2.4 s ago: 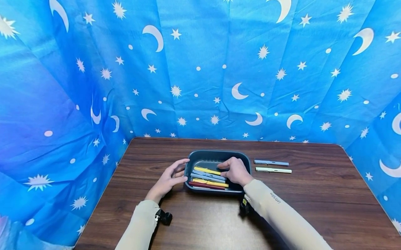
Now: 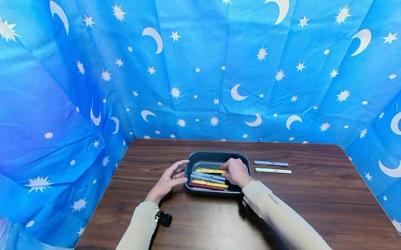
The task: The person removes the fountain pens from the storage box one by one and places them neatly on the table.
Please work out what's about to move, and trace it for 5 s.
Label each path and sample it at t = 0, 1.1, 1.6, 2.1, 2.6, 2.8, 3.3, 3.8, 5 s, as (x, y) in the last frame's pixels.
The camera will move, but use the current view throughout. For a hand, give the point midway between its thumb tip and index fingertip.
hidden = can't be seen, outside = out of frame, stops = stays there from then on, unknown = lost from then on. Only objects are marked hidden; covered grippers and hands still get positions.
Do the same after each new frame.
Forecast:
yellow fountain pen: (212, 171) (211, 168) (213, 168) (217, 165) (223, 165) (226, 164) (235, 162) (244, 162) (270, 166)
right hand: (211, 170) (210, 166) (212, 165) (216, 164) (222, 163) (225, 163) (234, 162) (243, 162) (268, 167)

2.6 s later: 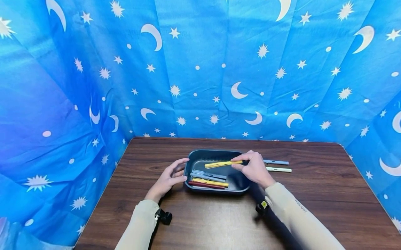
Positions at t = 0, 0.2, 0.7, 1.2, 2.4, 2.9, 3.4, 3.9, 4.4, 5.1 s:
yellow fountain pen: (223, 164) (226, 163) (235, 161) (244, 161) (270, 164) (275, 168) (276, 172) (275, 175) stops
right hand: (222, 162) (225, 161) (234, 161) (243, 161) (269, 166) (273, 169) (273, 172) (272, 174) stops

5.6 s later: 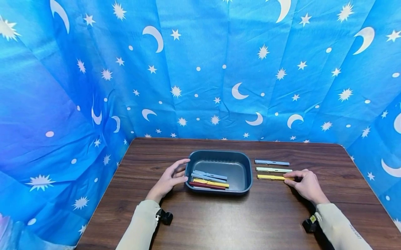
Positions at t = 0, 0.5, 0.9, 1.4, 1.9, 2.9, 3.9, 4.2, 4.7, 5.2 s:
right hand: (274, 177) (274, 177) (274, 177) (273, 174) (267, 166) (234, 153) (212, 156) (208, 159) (205, 164) (206, 169)

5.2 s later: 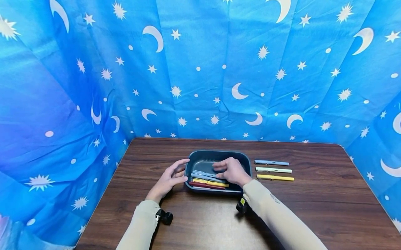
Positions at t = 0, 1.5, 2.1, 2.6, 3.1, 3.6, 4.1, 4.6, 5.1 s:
blue-gray fountain pen: (209, 175) (210, 173) (209, 173) (209, 172) (210, 170) (214, 166) (218, 163) (226, 162) (236, 161)
right hand: (205, 169) (207, 172) (208, 170) (207, 169) (208, 167) (212, 165) (216, 163) (224, 161) (233, 161)

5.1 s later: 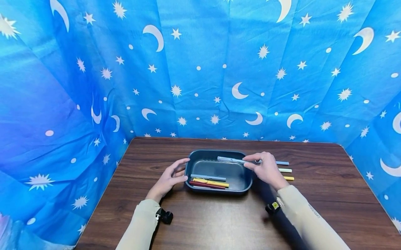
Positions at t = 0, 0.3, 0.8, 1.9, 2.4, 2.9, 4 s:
blue-gray fountain pen: (236, 160) (243, 161) (253, 163) (276, 173) (278, 180) (277, 184) (277, 185)
right hand: (234, 161) (240, 161) (250, 163) (272, 174) (274, 180) (274, 183) (273, 184)

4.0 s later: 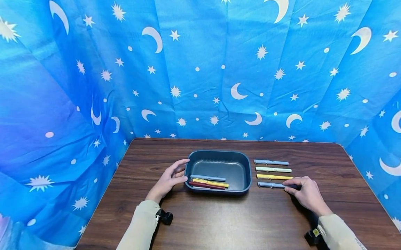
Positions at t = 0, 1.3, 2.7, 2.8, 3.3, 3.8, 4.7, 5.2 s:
right hand: (273, 185) (273, 184) (273, 184) (273, 185) (273, 183) (272, 176) (258, 161) (240, 155)

